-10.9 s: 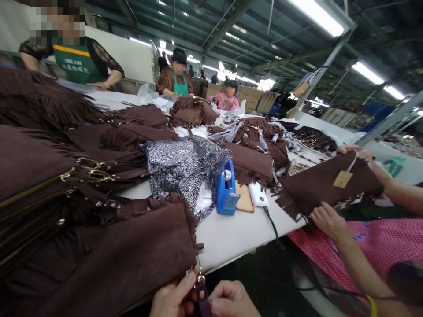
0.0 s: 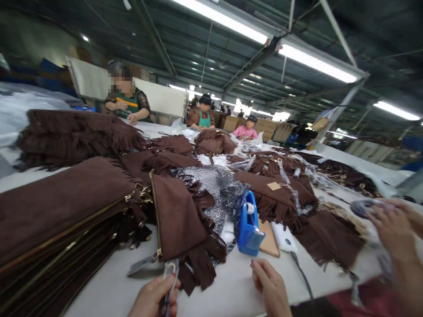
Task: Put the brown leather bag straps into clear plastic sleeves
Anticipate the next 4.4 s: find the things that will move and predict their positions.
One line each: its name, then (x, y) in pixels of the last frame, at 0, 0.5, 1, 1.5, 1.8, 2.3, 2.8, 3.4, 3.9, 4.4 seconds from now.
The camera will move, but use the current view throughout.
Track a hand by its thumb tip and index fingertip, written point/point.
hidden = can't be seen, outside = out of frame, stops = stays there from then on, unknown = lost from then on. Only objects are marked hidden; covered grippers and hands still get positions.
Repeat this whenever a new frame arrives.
brown fringed suede bag: (180, 218) (171, 216) (171, 216) (171, 215) (172, 216) (172, 216) (174, 216) stops
long clear plastic sleeve: (169, 286) (163, 298) (158, 302) (156, 307) (157, 310) (157, 311) (162, 310) (162, 312) (159, 316) outside
left hand: (178, 266)/(175, 280) (176, 283)/(178, 276) (170, 283)/(177, 276) (170, 292)/(173, 291) (169, 301)/(172, 296) (160, 285)/(165, 301) (162, 290)/(168, 301) (160, 288)/(166, 276) (157, 297)/(161, 290) (156, 293)/(156, 300)
right hand: (247, 254)/(248, 266) (164, 284)/(170, 293) (166, 284)/(172, 295) (157, 292)/(163, 302) (166, 290)/(172, 300) (168, 288)/(164, 306) (175, 291)/(174, 286) (158, 290)/(168, 286) (156, 296)/(160, 307) (153, 300)/(158, 309)

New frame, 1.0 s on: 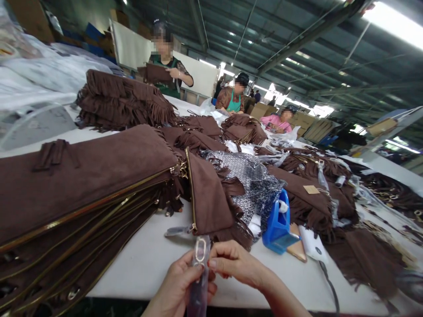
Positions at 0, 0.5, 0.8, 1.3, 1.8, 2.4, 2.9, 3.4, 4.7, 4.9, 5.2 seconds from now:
long clear plastic sleeve: (199, 275) (196, 278) (195, 279) (195, 280) (197, 279) (197, 281) (195, 284) (192, 287) stops
left hand: (210, 261)/(211, 255) (209, 269)/(208, 267) (206, 276)/(206, 271) (197, 258)/(201, 274) (196, 262)/(202, 273) (197, 261)/(198, 250) (194, 268)/(194, 261) (195, 264)/(192, 270) (197, 272)/(195, 269) (199, 269)/(197, 266) (200, 274)/(200, 261)
right hand: (210, 263)/(211, 273) (198, 265)/(203, 276) (202, 264)/(209, 276) (204, 263)/(201, 278) (208, 267)/(207, 262) (196, 262)/(202, 260) (195, 268)/(196, 276) (193, 270)/(193, 277) (195, 274)/(192, 280) (196, 274)/(192, 277) (198, 271)/(198, 273)

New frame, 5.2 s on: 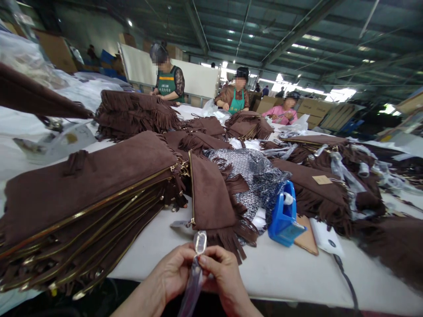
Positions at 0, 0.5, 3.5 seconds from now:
brown fringed suede bag: (211, 198) (211, 198) (352, 130)
brown fringed suede bag: (36, 95) (36, 95) (93, 168)
left hand: (202, 261)/(202, 249) (208, 264)/(203, 249) (49, 137)/(57, 144)
right hand: (199, 257)/(200, 259) (201, 254)/(207, 254) (169, 209)/(167, 213)

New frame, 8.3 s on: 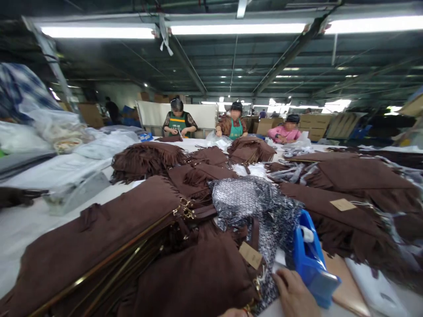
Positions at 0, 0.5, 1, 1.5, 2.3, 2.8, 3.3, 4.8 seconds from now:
small clear plastic sleeve: (279, 261) (285, 274) outside (270, 302) (292, 281) (294, 291) stops
right hand: (275, 274)/(273, 276) (293, 285)/(293, 295) outside outside (290, 312)/outside outside (283, 282)/(288, 287) outside

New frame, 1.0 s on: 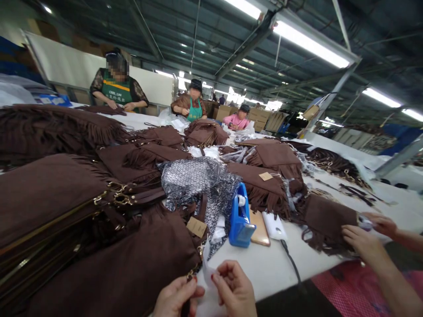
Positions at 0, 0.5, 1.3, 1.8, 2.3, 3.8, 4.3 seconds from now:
brown fringed suede bag: hidden (121, 274) (130, 268) (130, 268) (130, 269) (121, 278) (115, 282)
small clear plastic sleeve: (208, 269) (202, 259) (223, 237) (218, 245) stops
small clear plastic sleeve: hidden hidden hidden hidden hidden (218, 271) (202, 297)
right hand: (214, 273)/(217, 276) (218, 287)/(211, 275) (223, 259)/(230, 265) (370, 260)/(334, 261) (221, 239)/(225, 242) (223, 268)/(221, 272) (201, 277)/(198, 273)

